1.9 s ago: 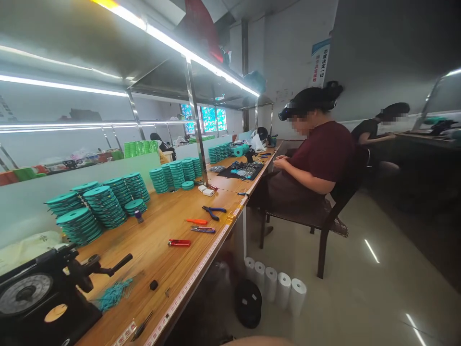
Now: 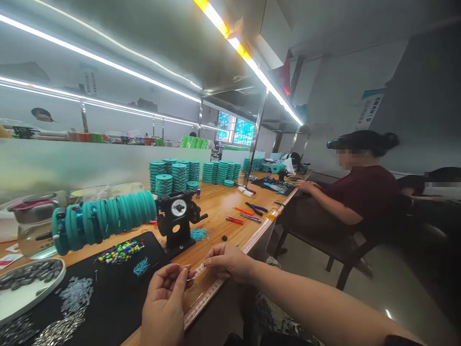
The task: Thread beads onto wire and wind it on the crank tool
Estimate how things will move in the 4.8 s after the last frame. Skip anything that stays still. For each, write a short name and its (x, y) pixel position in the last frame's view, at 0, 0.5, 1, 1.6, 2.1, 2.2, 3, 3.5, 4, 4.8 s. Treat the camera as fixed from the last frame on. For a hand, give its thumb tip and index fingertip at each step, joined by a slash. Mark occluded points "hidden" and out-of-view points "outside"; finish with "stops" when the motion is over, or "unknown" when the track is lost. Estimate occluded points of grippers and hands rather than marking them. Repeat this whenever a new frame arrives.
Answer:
thin wire with small metal fitting: (196, 271) (197, 275) (198, 272) (193, 281) (192, 281) (192, 281) (197, 276) (202, 275) (213, 267) (211, 274)
left hand: (188, 267)/(178, 267) (192, 273)/(177, 274) (190, 270)/(174, 277) (190, 272)/(174, 280) (187, 272)/(171, 283) (187, 272)/(172, 283) (201, 275)/(184, 284) (209, 271)/(192, 274) (219, 261)/(203, 259) (208, 276)/(214, 269)
right hand: (205, 264)/(211, 263) (205, 275)/(207, 276) (208, 268)/(207, 275) (201, 277)/(196, 286) (204, 280)/(199, 292) (202, 280)/(199, 292) (200, 275)/(197, 288) (204, 269)/(201, 285) (214, 260)/(209, 267) (218, 278)/(212, 267)

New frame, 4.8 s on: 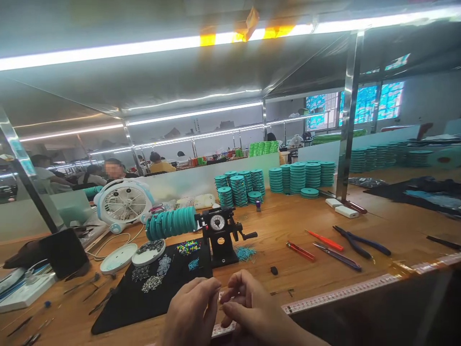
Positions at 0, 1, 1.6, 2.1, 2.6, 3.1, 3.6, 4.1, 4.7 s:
thin wire with small metal fitting: (220, 297) (224, 295) (226, 303) (222, 306) (227, 306) (230, 268) (215, 288) (221, 269) (220, 267)
left hand: (218, 297)/(224, 294) (220, 298)/(227, 304) (222, 305)/(225, 318) (226, 307)/(224, 319) (226, 305)/(224, 320) (211, 293)/(207, 307) (223, 272)/(218, 274) (225, 267)/(218, 272) (216, 267)/(210, 274)
right hand: (224, 305)/(228, 290) (227, 296)/(229, 311) (232, 302)/(228, 317) (227, 308)/(227, 313) (240, 290)/(240, 291) (250, 236)/(252, 242) (214, 319)/(208, 326) (222, 271)/(225, 268) (228, 275)/(219, 270)

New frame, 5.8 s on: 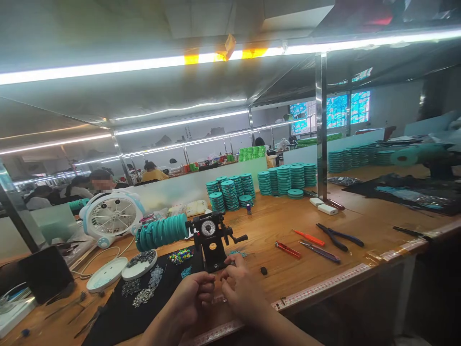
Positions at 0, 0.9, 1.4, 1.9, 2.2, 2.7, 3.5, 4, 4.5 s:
thin wire with small metal fitting: (218, 276) (219, 273) (217, 272) (217, 273) (217, 274) (215, 269) (213, 252) (215, 273) (215, 273)
left hand: (212, 276)/(205, 279) (217, 273)/(212, 276) (221, 275)/(213, 280) (218, 272)/(213, 277) (217, 272)/(211, 275) (218, 268)/(212, 276) (209, 280)/(219, 278) (213, 267)/(209, 271) (216, 268)/(213, 271)
right hand: (227, 280)/(222, 284) (220, 271)/(221, 280) (218, 268)/(223, 276) (220, 271)/(217, 282) (221, 272)/(220, 280) (221, 268)/(219, 278) (216, 247)/(214, 255) (216, 274)/(221, 277) (217, 278)/(222, 288)

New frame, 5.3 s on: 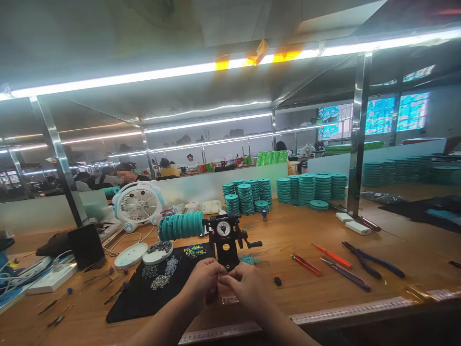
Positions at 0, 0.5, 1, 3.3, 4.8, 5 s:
thin wire with small metal fitting: (220, 275) (224, 261) (223, 275) (220, 271) (218, 273) (218, 278)
left hand: (222, 268)/(219, 273) (224, 274)/(227, 278) unknown
right hand: (226, 274)/(229, 285) (228, 255)/(225, 262) (228, 277)/(224, 288) (227, 271)/(227, 273) (225, 266)/(227, 273) (219, 281)/(217, 289)

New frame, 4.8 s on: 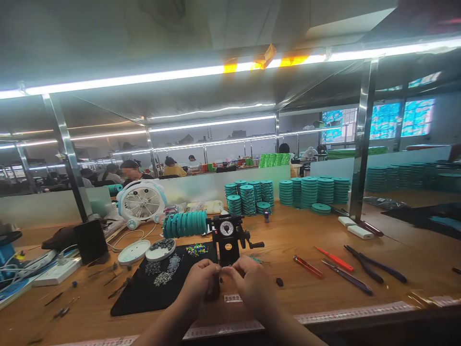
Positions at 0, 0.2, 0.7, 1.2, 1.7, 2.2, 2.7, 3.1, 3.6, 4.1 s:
thin wire with small metal fitting: (220, 270) (220, 275) (222, 262) (220, 276) (223, 262) (221, 276) (224, 262) (223, 277) (227, 274) (236, 259)
right hand: (227, 263)/(229, 270) (222, 278)/(220, 285) (225, 255)/(222, 264) (222, 277)/(221, 288) (227, 254)/(225, 262) (223, 278)/(222, 290) (228, 255)/(225, 262) (224, 278)/(229, 284) (231, 277)/(230, 292) (240, 254)/(240, 260)

